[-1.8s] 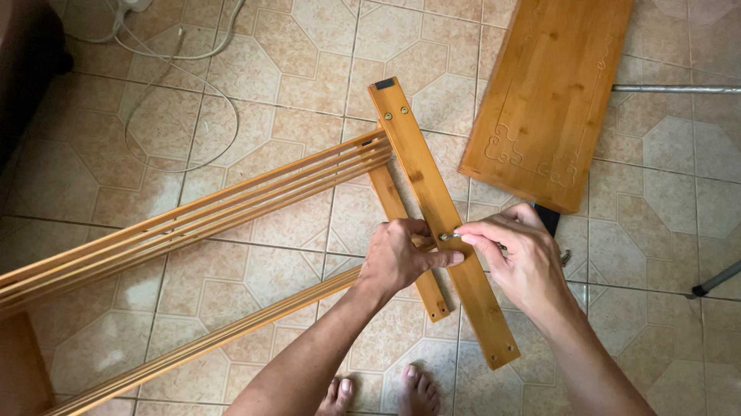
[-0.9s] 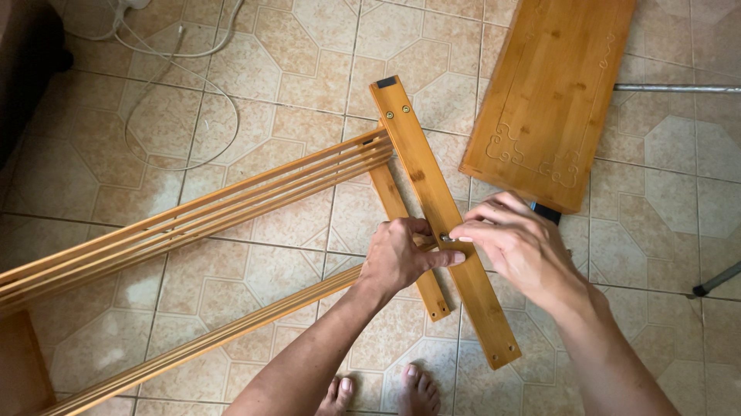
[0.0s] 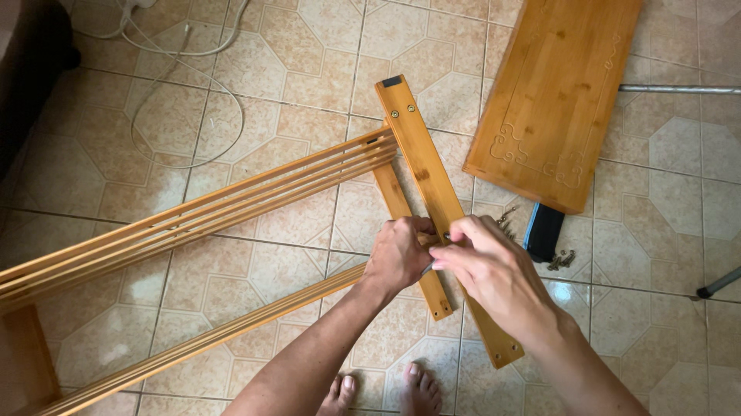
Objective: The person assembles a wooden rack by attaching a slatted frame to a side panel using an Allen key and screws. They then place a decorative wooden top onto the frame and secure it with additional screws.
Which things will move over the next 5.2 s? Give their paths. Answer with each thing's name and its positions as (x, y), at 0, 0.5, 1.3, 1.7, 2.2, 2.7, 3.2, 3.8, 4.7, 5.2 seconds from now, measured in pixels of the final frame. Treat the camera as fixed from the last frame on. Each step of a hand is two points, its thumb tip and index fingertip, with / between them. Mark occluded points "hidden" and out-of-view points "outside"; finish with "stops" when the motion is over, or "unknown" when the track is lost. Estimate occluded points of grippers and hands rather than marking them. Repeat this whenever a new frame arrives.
metal Allen key: (431, 266) (455, 233) (454, 243) (453, 248) (455, 239) (457, 230) (459, 250) (451, 239) (450, 240) (459, 221)
left hand: (441, 252)/(433, 231) (462, 263)/(434, 233) (448, 252)/(436, 227) (449, 258)/(438, 228) (450, 264)/(436, 237) (462, 264)/(433, 236) (458, 261)/(441, 230) (439, 255)/(435, 228) (432, 247)/(429, 230) (431, 253)/(422, 244)
right hand: (446, 269)/(442, 256) (454, 215)/(455, 205) (460, 278)/(443, 260) (473, 280)/(450, 270) (429, 212)/(426, 216) (454, 205)/(450, 196) (456, 268)/(458, 236) (437, 276)/(432, 267) (461, 280)/(446, 276) (475, 204)/(478, 200)

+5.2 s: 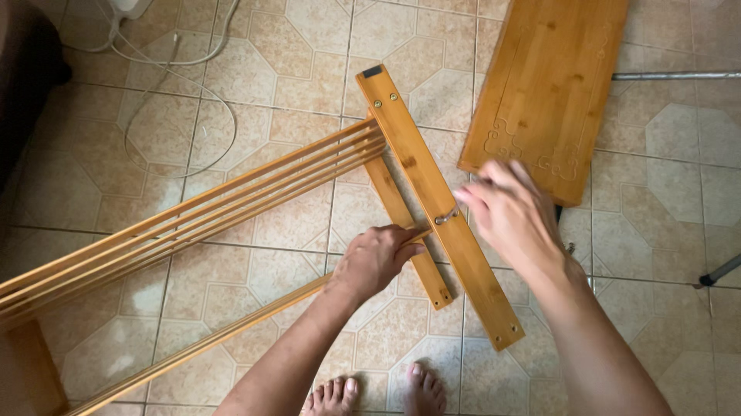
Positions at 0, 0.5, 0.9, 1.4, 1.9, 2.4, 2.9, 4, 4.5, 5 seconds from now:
slatted wooden rack frame: (239, 202) (238, 197) (243, 192) (243, 192) (243, 195) (241, 196) (240, 195) (244, 197) (247, 193) (266, 187)
metal Allen key: (449, 215) (413, 230) (441, 203) (432, 232) (417, 239) (446, 204) (447, 216) (441, 222) (443, 222) (548, 198)
left hand: (423, 249)/(414, 240) (414, 246)/(402, 244) (421, 250)/(419, 233) (421, 246)/(416, 231) (422, 247)/(421, 231) (424, 251)/(413, 238) (423, 248)/(415, 236) (420, 249)/(419, 230) (417, 250)/(412, 236) (438, 227)/(413, 206)
right hand: (464, 197)/(467, 193) (432, 247)/(411, 237) (481, 204)/(478, 202) (442, 228)/(434, 210) (426, 252)/(428, 238) (446, 223)/(443, 180) (448, 225)/(460, 207) (441, 221)/(466, 223) (453, 215)/(447, 209) (538, 197)/(539, 190)

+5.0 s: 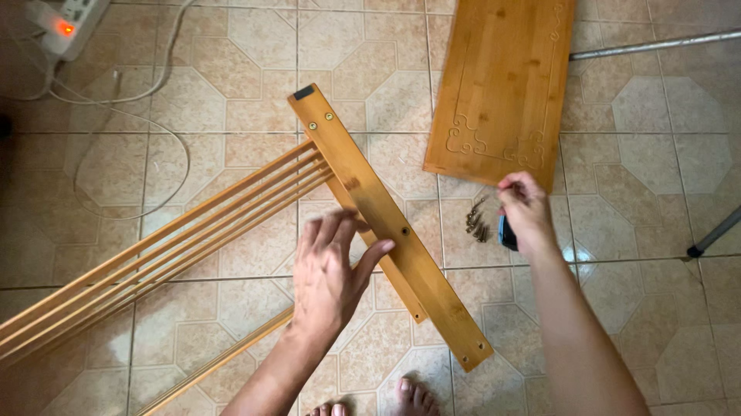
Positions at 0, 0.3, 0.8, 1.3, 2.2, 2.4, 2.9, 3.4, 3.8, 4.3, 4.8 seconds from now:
slatted wooden rack frame: (199, 232) (204, 229) (210, 221) (201, 229) (193, 235) (193, 234) (192, 236) (190, 236) (186, 236) stops
metal Allen key: (509, 192) (504, 201) (491, 221) (472, 251) (446, 229) (425, 237) (407, 235) (407, 232) (408, 227) (408, 199) (402, 210)
brass screw: hidden hidden hidden (417, 239) (403, 237) (406, 237) (403, 237) (403, 233) (403, 228) (400, 205) (399, 210)
left hand: (390, 245)/(363, 226) (417, 244)/(392, 196) (424, 265)/(399, 206) (422, 269)/(398, 202) (412, 255)/(403, 226) (411, 250)/(402, 236) (407, 249)/(399, 240) (409, 246)/(403, 234) (409, 239)/(402, 229) (405, 217)/(396, 209) (406, 218)/(399, 207)
right hand: (499, 192)/(500, 185) (486, 203)/(491, 207) (477, 196)/(483, 193) (427, 240)/(426, 228) (453, 237)/(441, 215) (433, 230)/(428, 227) (422, 237)/(412, 230) (420, 234)/(408, 228) (418, 227)/(406, 224) (414, 199)/(405, 195) (412, 206)/(404, 202)

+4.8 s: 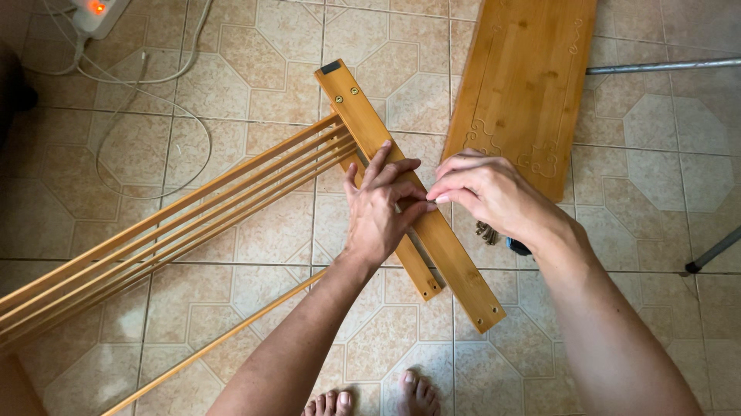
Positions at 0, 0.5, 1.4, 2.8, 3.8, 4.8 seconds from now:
metal Allen key: (432, 201) (434, 220) (434, 220) (443, 207) (426, 239) (430, 234)
brass screw: (428, 202) (430, 220) (429, 220) (430, 217) stops
left hand: (433, 211)/(427, 199) (435, 232)/(427, 219) (436, 232)/(431, 219) (431, 280)/(386, 152) (428, 278)/(386, 153) (428, 273)/(381, 149)
right hand: (443, 198)/(434, 194) (445, 223)/(438, 218) (440, 220)/(435, 217) (456, 189)/(446, 179) (428, 256)/(414, 237) (436, 258)/(440, 252)

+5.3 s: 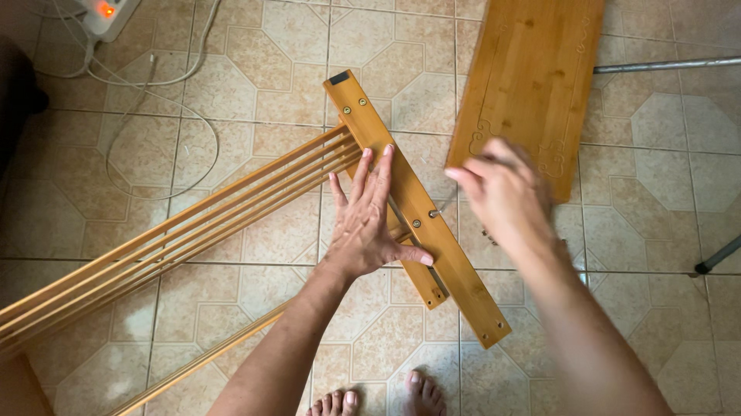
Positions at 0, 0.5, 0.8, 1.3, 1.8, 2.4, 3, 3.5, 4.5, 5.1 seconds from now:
metal Allen key: (447, 201) (442, 203) (439, 204) (440, 204) (441, 203) (433, 217) (432, 203) (431, 192) (420, 188) hidden
left hand: (432, 273)/(384, 148) (432, 271)/(385, 147) (433, 271)/(384, 148) (416, 262)/(387, 146) (432, 271)/(386, 146) (417, 257)/(388, 144) (431, 271)/(387, 147) stops
right hand: (452, 176)/(465, 175) (429, 234)/(412, 226) (449, 186)/(439, 182) (410, 250)/(399, 235) (435, 182)/(443, 182) (410, 244)/(398, 226) (407, 188)/(414, 161) (413, 176)/(425, 168) (410, 173)/(423, 190) (414, 172)/(427, 192)

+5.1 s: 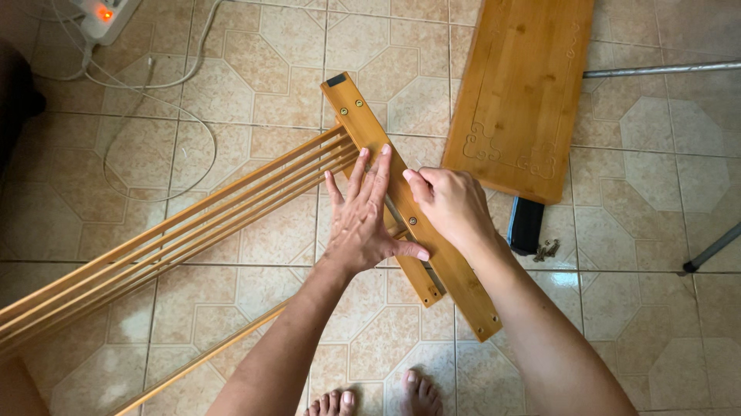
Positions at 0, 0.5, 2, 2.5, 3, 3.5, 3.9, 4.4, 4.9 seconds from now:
slatted wooden rack frame: (220, 215) (201, 215) (223, 301) (206, 263) (211, 236) (195, 222) (204, 222) (214, 222) (239, 161)
metal Allen key: hidden hidden hidden hidden (536, 221) hidden hidden hidden (385, 178)
left hand: (428, 267)/(384, 149) (428, 248)/(385, 131) (351, 177)/(340, 180) (335, 143)/(321, 146) (319, 102)/(306, 98) (338, 228)/(372, 183) (345, 203)/(382, 168) (337, 231)/(308, 201) (324, 178)/(329, 161)
right hand: (411, 174)/(424, 194) (431, 148)/(425, 156) (587, 143)/(578, 127) (483, 153)/(527, 110) (497, 242)/(532, 189) (517, 143)/(538, 120) (531, 98)/(559, 71) (372, 214)/(367, 207) (372, 182)/(372, 160)

